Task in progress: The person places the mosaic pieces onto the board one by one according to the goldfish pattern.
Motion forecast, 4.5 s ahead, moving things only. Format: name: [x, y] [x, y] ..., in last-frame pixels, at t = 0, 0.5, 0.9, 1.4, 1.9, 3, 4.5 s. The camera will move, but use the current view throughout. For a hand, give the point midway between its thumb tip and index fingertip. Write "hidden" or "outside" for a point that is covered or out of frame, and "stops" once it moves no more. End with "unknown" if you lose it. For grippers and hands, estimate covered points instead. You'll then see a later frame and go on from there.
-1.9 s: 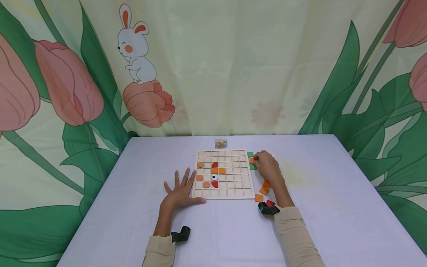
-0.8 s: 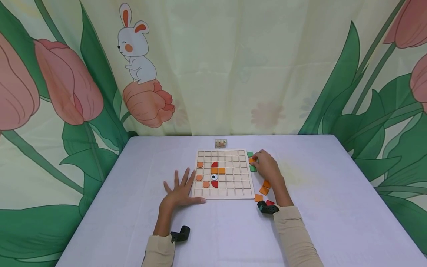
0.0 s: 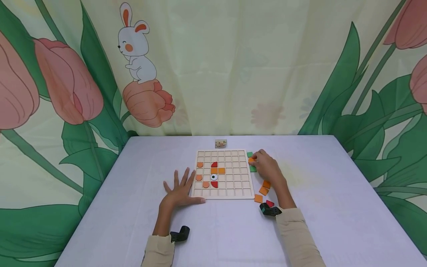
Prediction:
orange square tile: [252, 160] [238, 167] [229, 174] [222, 177] stops
right hand: [254, 162] [240, 169] [230, 176] [224, 179] [223, 179] [225, 178] [269, 173]

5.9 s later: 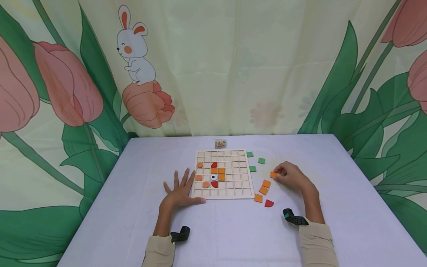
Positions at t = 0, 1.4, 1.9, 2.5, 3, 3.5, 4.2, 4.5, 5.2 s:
orange square tile: [274, 175] [250, 175] [238, 177] [224, 183] stops
right hand: [277, 176] [253, 177] [240, 180] [226, 184] [224, 185] [223, 186] [223, 186] [224, 185] [235, 180]

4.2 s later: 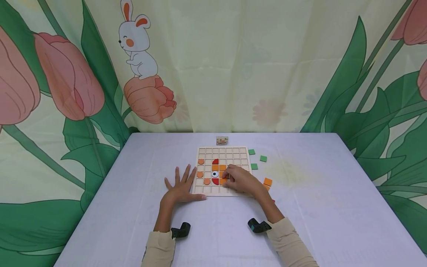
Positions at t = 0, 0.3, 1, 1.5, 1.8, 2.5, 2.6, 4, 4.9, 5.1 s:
orange square tile: [268, 182] [268, 182] hidden hidden hidden [269, 180] [269, 180] [266, 177] [248, 171] [241, 170]
right hand: [224, 183] [225, 183] [236, 177] [249, 177] [260, 177] [268, 183] [269, 182] [267, 180] [248, 174] [242, 172]

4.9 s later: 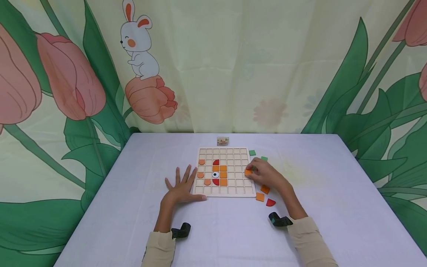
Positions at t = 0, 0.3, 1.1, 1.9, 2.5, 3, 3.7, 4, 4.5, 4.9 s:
orange square tile: [248, 172] [241, 170] [232, 169] stops
right hand: [249, 174] [243, 172] [232, 170] [231, 169] [231, 169] [236, 169] [248, 175] [254, 180] [263, 189] [265, 188]

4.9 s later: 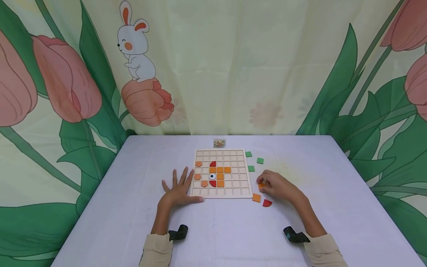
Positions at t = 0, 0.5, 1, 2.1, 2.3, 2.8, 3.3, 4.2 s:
orange square tile: [262, 187] [262, 186] [260, 184] [244, 179] [241, 178] [234, 176] [229, 176] [227, 176]
right hand: [261, 188] [263, 188] [262, 187] [245, 181] [242, 181] [235, 178] [229, 177] [228, 178]

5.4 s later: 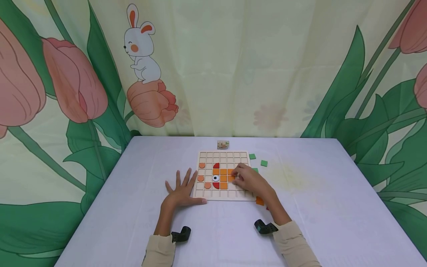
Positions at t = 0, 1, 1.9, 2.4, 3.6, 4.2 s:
right hand: [234, 180] [249, 187] [260, 198] [262, 198] [262, 197] [261, 194]

